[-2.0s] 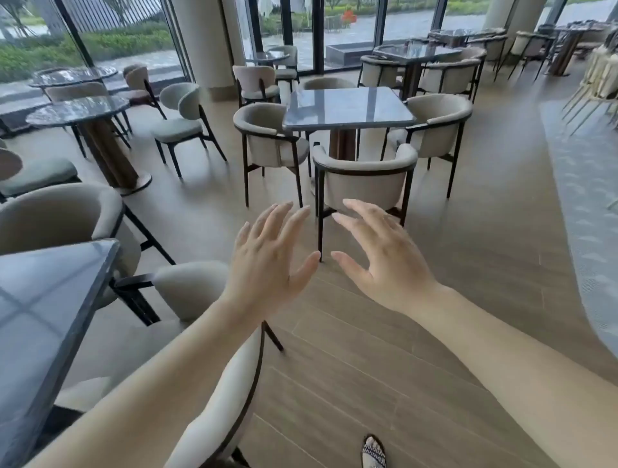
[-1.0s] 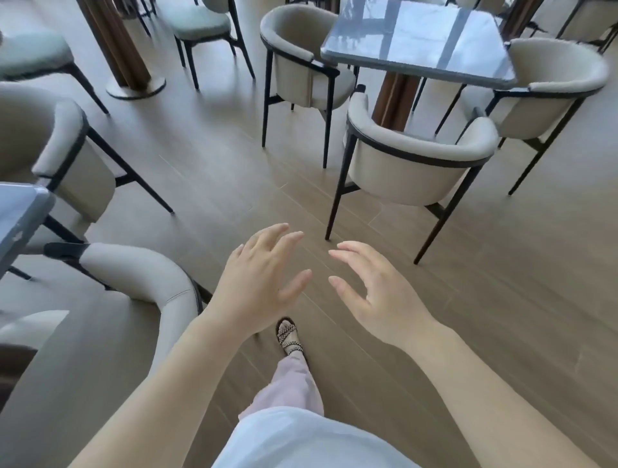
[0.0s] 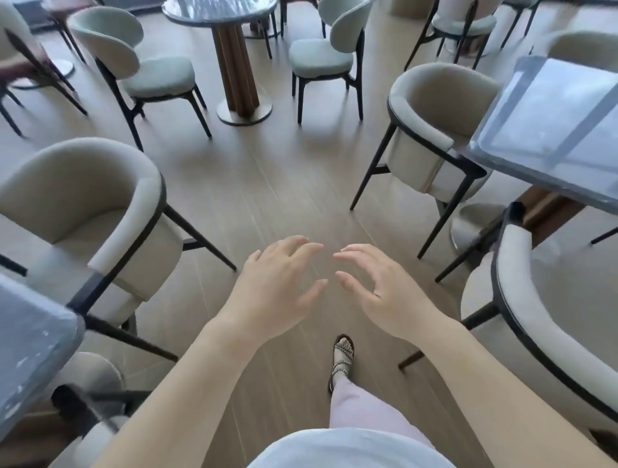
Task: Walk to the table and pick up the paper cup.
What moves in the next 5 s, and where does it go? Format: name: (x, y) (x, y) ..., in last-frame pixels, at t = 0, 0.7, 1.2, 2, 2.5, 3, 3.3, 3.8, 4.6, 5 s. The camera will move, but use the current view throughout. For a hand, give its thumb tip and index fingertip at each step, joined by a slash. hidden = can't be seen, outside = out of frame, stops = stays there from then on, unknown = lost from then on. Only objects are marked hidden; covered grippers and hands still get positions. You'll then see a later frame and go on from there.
left hand: (326, 277)/(324, 241) (360, 108)/(355, 94) (309, 36)/(307, 32) outside outside outside outside outside outside outside
right hand: (338, 275)/(332, 258) (367, 108)/(362, 110) (320, 36)/(318, 41) outside outside outside outside outside outside outside

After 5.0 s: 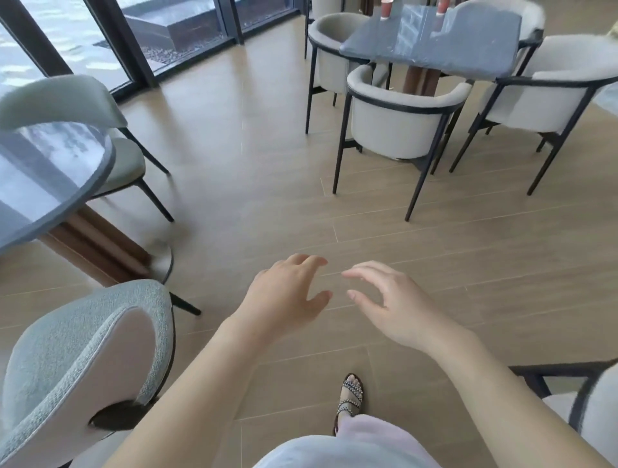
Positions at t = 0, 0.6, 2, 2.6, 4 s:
left hand: (332, 285)/(330, 251) (372, 146)/(368, 130) (308, 26)/(305, 25) (278, 7)/(276, 7) outside
right hand: (348, 290)/(339, 273) (379, 149)/(371, 143) (312, 21)/(309, 22) (282, 5)/(280, 7) outside

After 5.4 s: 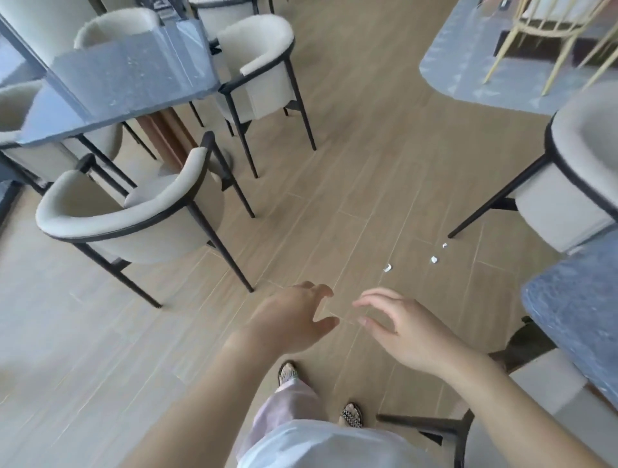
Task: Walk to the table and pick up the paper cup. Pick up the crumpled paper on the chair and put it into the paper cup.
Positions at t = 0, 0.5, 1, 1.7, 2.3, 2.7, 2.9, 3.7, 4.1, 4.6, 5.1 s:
left hand: (340, 314)/(336, 287) (447, 198)/(453, 189) (564, 207)/(577, 212) outside outside outside outside outside outside outside outside
right hand: (359, 318)/(350, 306) (459, 206)/(455, 200) (573, 238)/(579, 229) outside outside outside outside outside outside outside outside

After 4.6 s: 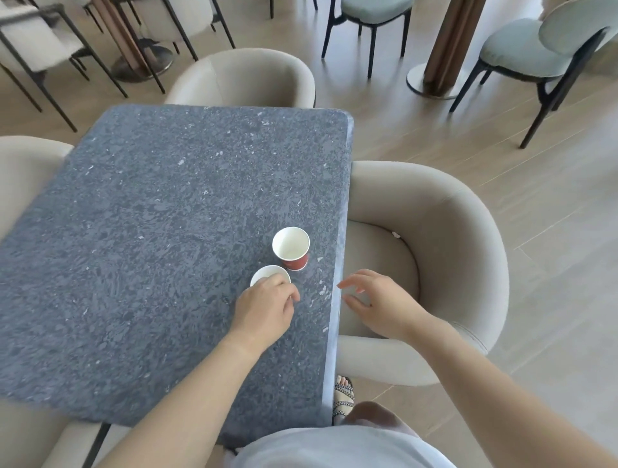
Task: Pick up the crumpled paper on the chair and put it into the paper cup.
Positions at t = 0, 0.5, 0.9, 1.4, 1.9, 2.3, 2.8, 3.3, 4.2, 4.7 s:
red paper cup: (270, 281) (277, 293) stops
crumpled white paper scrap: (396, 234) (396, 234) (396, 234) (396, 234) (396, 234) (396, 234) (396, 237) (398, 240) (373, 276) (371, 281)
left hand: (288, 296)/(296, 299) (339, 311)/(347, 304) (386, 283)/(392, 276) (385, 248)/(389, 243) (366, 263)/(365, 253) (372, 262)/(372, 246) (379, 269)/(379, 255) (377, 267)/(375, 267) (360, 301)/(358, 303) (360, 306)/(357, 301)
right hand: (344, 296)/(336, 288) (387, 310)/(377, 304) (427, 279)/(418, 276) (407, 243)/(401, 242) (387, 249)/(386, 245) (387, 245)/(387, 238) (393, 250)/(391, 236) (393, 253)/(391, 239) (382, 275)/(372, 271) (378, 281)/(369, 276)

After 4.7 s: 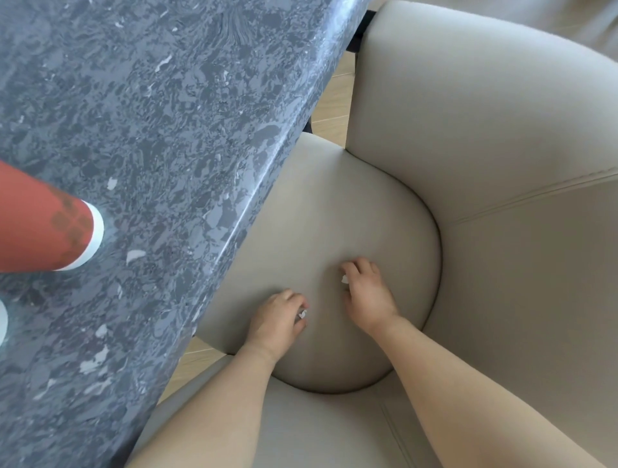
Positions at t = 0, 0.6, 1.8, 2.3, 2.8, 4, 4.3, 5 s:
red paper cup: (3, 322) (3, 322) (3, 322) (3, 322) outside outside outside outside
red paper cup: (46, 222) (46, 222) (46, 222) (46, 222) (21, 198) outside outside outside
crumpled white paper scrap: (345, 280) (363, 296) hidden hidden hidden hidden hidden hidden
left hand: (307, 317)/(306, 306) (306, 328)/(310, 330) unknown
right hand: (356, 286)/(344, 270) (368, 298)/(363, 296) unknown

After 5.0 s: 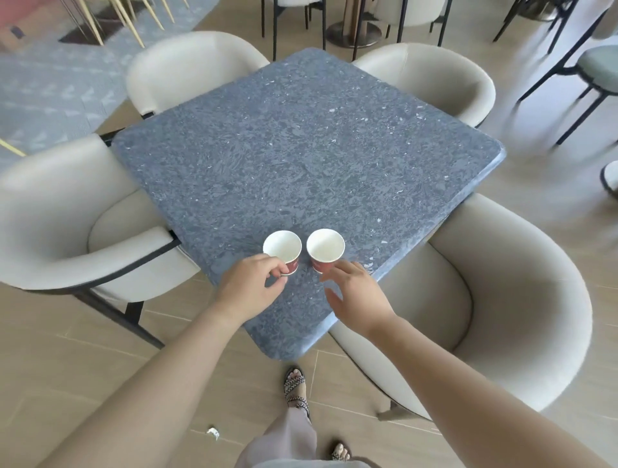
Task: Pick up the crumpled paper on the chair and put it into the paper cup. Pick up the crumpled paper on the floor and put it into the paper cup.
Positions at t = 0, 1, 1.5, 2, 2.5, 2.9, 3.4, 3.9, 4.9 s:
long twisted white paper scrap: (213, 433) (213, 433) (213, 433) (213, 433) (213, 433) (213, 433) (212, 437) (183, 394) (184, 391)
small white paper scrap: hidden (179, 357) (179, 357) (179, 357) (179, 357) (179, 357) (179, 357) (179, 357) (194, 370)
left hand: (284, 278)/(286, 275) (125, 464)/(130, 453) outside (133, 440)/(134, 436) (193, 416)/(195, 412) (213, 425)/(214, 422) (208, 432)/(213, 428) (183, 393)/(180, 389) (182, 397)/(180, 390)
right hand: (331, 287)/(321, 277) (166, 444)/(157, 423) outside/(63, 466) (139, 427)/(138, 422) (197, 397)/(196, 393) (206, 387)/(204, 384) (205, 385)/(203, 381) (201, 372)/(195, 370) (194, 371)/(189, 372)

